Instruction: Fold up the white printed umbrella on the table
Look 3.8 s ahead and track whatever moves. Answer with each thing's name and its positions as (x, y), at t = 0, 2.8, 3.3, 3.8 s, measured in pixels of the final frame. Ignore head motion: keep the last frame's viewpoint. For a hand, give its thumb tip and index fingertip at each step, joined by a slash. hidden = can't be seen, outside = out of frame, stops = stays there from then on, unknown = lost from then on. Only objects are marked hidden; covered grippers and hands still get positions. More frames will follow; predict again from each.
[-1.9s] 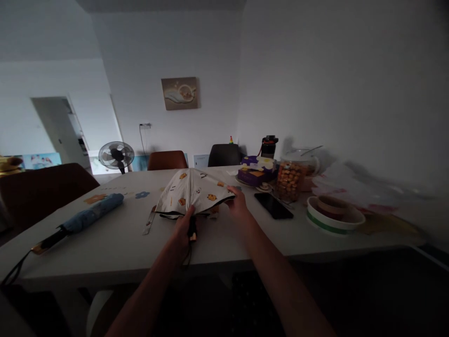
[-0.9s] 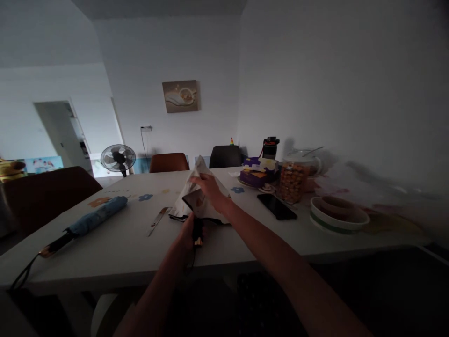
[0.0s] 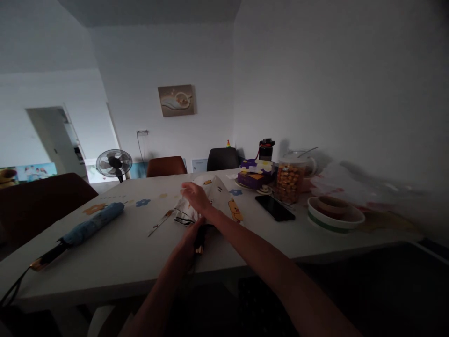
white printed umbrella: (206, 201) (196, 206) (197, 203) (199, 202)
left hand: (205, 215)/(206, 227) (193, 215)/(197, 218) (195, 214)/(197, 219) (199, 214)/(202, 222)
right hand: (184, 189)/(183, 186) (227, 196)/(225, 194) (224, 196)/(223, 197) (213, 173)/(210, 174)

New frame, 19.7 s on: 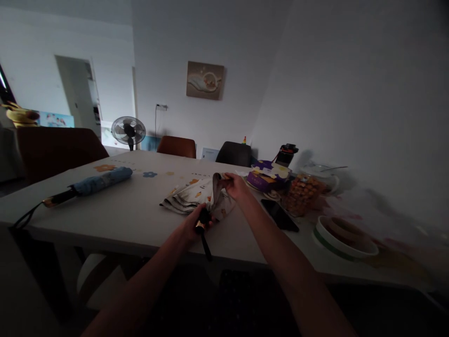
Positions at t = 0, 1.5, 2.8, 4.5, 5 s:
white printed umbrella: (203, 197) (209, 196) (209, 185) (206, 185) (226, 178)
left hand: (206, 205)/(210, 211) (203, 204)/(204, 213) (197, 197)/(196, 208) (203, 199)/(211, 213) (199, 211)/(198, 212)
right hand: (225, 174)/(227, 172) (245, 180)/(243, 182) (243, 180)/(243, 182) (205, 198)/(207, 208) (220, 194)/(216, 196)

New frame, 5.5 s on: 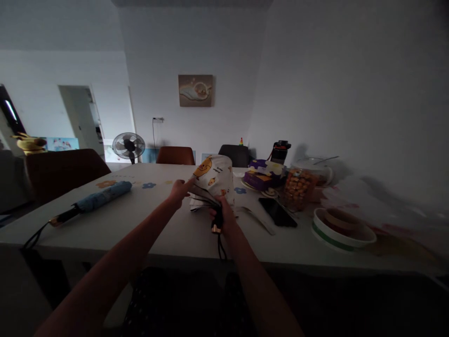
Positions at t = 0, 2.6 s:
white printed umbrella: (214, 185) (199, 183)
left hand: (197, 179)/(193, 184) (191, 183)/(185, 173)
right hand: (214, 196)/(214, 203) (194, 211)/(200, 212)

